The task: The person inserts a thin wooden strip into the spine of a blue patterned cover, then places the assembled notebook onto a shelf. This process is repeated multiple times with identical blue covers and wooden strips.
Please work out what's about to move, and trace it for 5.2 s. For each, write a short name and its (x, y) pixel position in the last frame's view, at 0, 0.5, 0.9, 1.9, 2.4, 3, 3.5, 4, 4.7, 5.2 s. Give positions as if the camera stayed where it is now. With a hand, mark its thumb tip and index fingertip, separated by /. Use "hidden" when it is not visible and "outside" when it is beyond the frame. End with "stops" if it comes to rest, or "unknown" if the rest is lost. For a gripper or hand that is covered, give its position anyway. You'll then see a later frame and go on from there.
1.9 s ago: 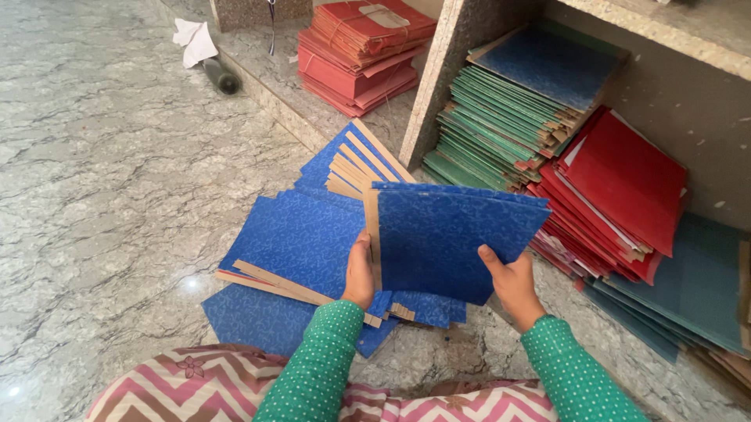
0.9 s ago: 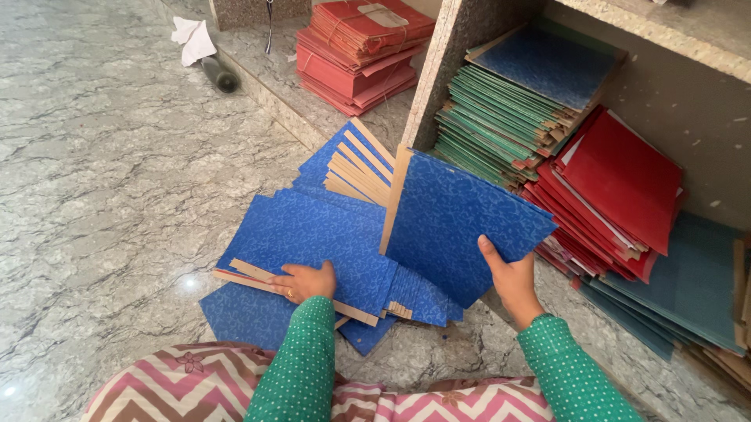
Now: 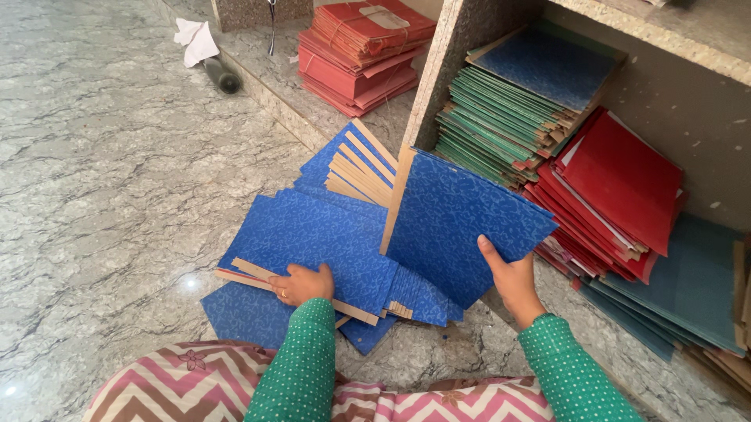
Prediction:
bundle of blue patterned covers: (459, 223) (460, 222) (461, 222) (461, 222) (459, 222) (475, 220) (461, 240) (464, 249) (449, 253) (446, 252)
blue cover with tan spine: (323, 247) (323, 247) (323, 247) (324, 244) (327, 234) (478, 136) (458, 179) hidden hidden hidden
left hand: (322, 267)/(291, 272) (323, 268)/(294, 272) (323, 269)/(293, 272) (298, 262)/(279, 266) (315, 254)/(299, 264) (375, 234)/(383, 228) (385, 249)/(388, 223) (400, 269)/(407, 240) (338, 269)/(309, 251) (294, 271)/(271, 275)
right hand: (482, 240)/(484, 232) (483, 240)/(486, 230) (483, 239)/(485, 230) (483, 238)/(486, 228) (480, 240)/(483, 230) (513, 233)/(516, 215) (499, 245)/(504, 237) (496, 243)/(506, 229) (477, 257)/(483, 244) (475, 257)/(479, 246)

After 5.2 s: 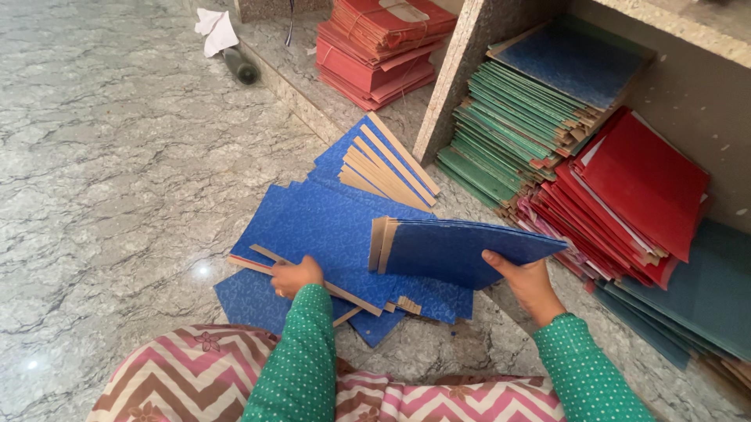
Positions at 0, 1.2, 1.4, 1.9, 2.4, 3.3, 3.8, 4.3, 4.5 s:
bundle of blue patterned covers: (458, 250) (462, 240) (456, 248) (456, 250) (455, 245) (453, 244) (462, 251) (491, 254) (479, 252)
blue cover with tan spine: (333, 234) (333, 193) (410, 173) (457, 194) hidden hidden hidden hidden hidden
left hand: (305, 263)/(283, 266) (318, 221)/(319, 227) (357, 209)/(360, 222) (370, 219)/(374, 248) (370, 231)/(385, 230) (394, 227)/(391, 222) (407, 237)/(398, 222) (435, 263)/(431, 250) (432, 258)/(422, 247)
right hand: (487, 255)/(492, 245) (497, 249)/(505, 232) (489, 250)/(498, 234) (488, 247)/(494, 235) (493, 245)/(498, 231) (508, 240)/(506, 228) (539, 242)/(526, 238) (571, 259)/(543, 248) (565, 237)/(521, 226)

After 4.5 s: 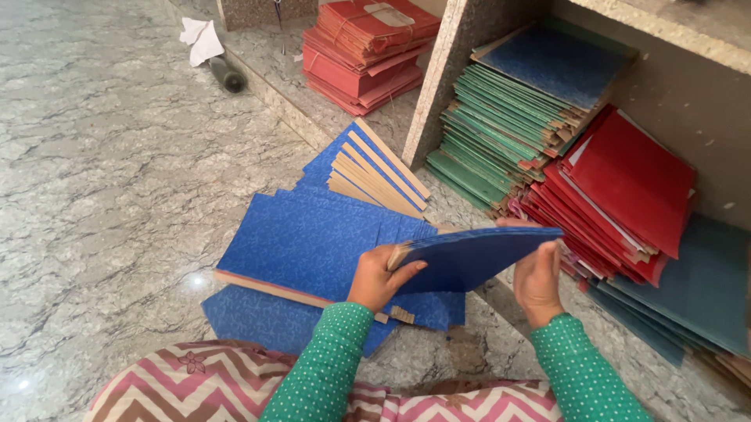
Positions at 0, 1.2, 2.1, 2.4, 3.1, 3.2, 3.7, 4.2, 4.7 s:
bundle of blue patterned covers: (472, 258) (471, 259) (455, 265) (427, 254) (502, 177) (504, 144) outside outside outside
left hand: (424, 265)/(414, 254) (425, 242)/(420, 240) (417, 264)/(407, 263) (369, 222)/(364, 245) (417, 238)/(419, 235) (425, 218)/(429, 210) (618, 149)/(621, 99) (722, 190)/(705, 124) (634, 206)/(622, 159)
right hand: (557, 242)/(513, 231) (539, 232)/(518, 241) (535, 240)/(518, 239) (462, 267)/(457, 258) (604, 295)/(547, 244) (625, 305)/(555, 244) (741, 232)/(749, 206) outside outside

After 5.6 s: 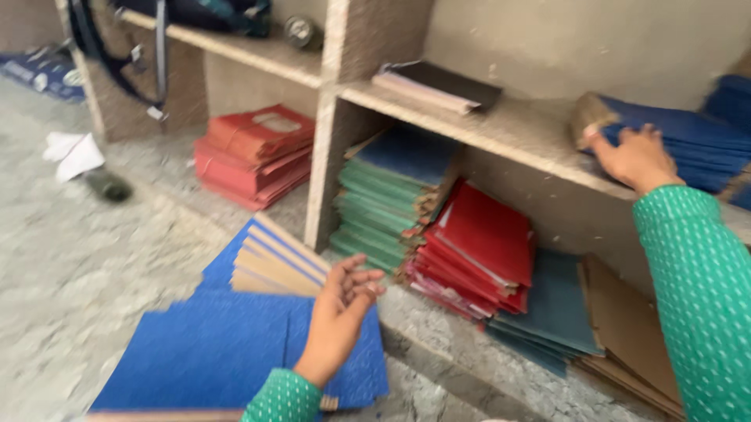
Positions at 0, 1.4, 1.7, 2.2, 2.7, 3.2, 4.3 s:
blue cover with tan spine: (199, 361) (214, 342) (203, 340) (253, 285) (301, 275) (332, 325) (498, 126)
left hand: (370, 290)/(364, 256) (219, 379)/(213, 394) (207, 368)/(198, 379) (254, 322)/(250, 325) (275, 325)/(255, 314) (290, 338)/(284, 329) (326, 315)/(330, 290)
right hand: (591, 129)/(632, 127) (324, 364)/(331, 351) (325, 366)/(332, 352) (337, 334)/(352, 299) (363, 307)/(362, 305) (384, 306)/(386, 296) (490, 238)/(477, 236)

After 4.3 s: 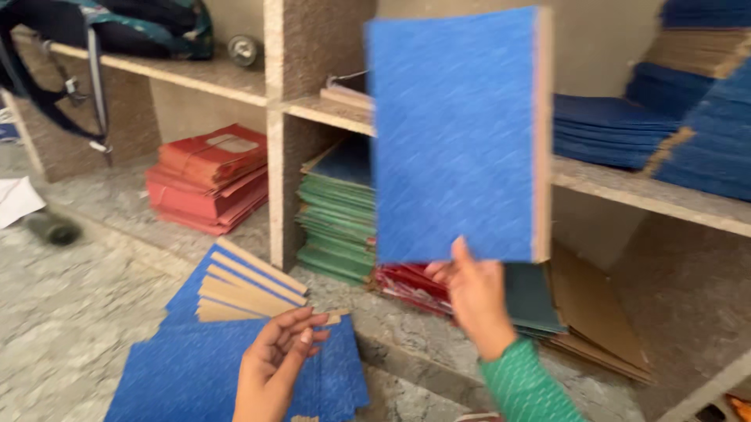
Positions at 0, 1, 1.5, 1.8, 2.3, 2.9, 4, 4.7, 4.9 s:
blue cover with tan spine: (458, 137) (617, 116) (624, 109) (624, 109) hidden hidden hidden hidden hidden
blue cover with tan spine: (194, 381) (194, 381) (194, 381) (194, 381) (194, 381) (201, 385) (304, 326) (333, 334) (330, 336)
left hand: (306, 337)/(308, 311) (366, 316)/(359, 280) (355, 323)/(349, 289) (345, 321)/(336, 289) (190, 378)/(173, 382) (204, 406)/outside (262, 360)/(249, 349) (228, 395)/(173, 412) (229, 400)/(194, 416)
right hand: (462, 244)/(451, 244) (616, 133)/(624, 145) (576, 140)/(599, 118) (573, 140)/(604, 115) (336, 336)/(340, 322) (314, 396)/(315, 383) (345, 332)/(363, 297) (360, 325)/(360, 314) (357, 328)/(356, 319)

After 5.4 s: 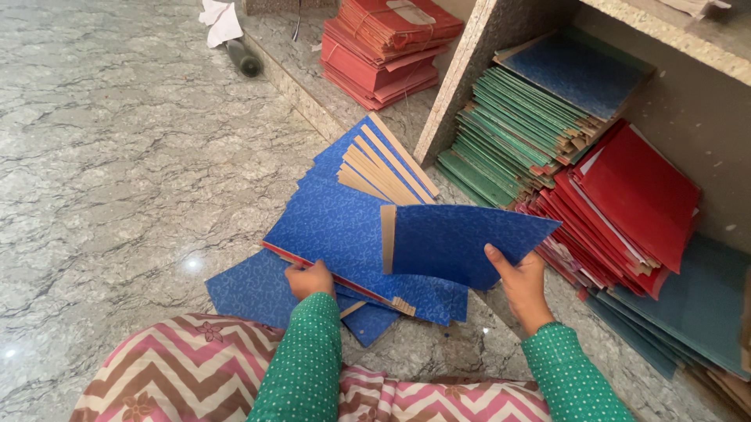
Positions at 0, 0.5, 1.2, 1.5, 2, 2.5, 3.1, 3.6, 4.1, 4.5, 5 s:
blue cover with tan spine: (461, 244) (462, 240) (465, 240) (474, 236) (468, 239) (475, 244) (466, 231) (499, 201) (492, 203) (493, 202) (487, 212)
blue cover with tan spine: (337, 234) (332, 227) (452, 171) (409, 196) hidden hidden hidden hidden hidden hidden hidden
left hand: (320, 262)/(298, 266) (311, 256)/(303, 260) (384, 229)/(385, 217) (396, 238)/(402, 225) (407, 239)/(409, 225) (403, 250)/(415, 236) (334, 260)/(312, 260) (329, 264)/(306, 264) (328, 257)/(306, 256) (336, 261)/(325, 266) (309, 241)/(300, 237)
right hand: (489, 248)/(489, 242) (492, 248)/(491, 241) (501, 243)/(502, 232) (507, 241)/(510, 233) (498, 243)/(506, 238) (504, 240)/(515, 228) (496, 241)/(498, 234) (527, 238)/(524, 230) (519, 237)/(516, 228) stops

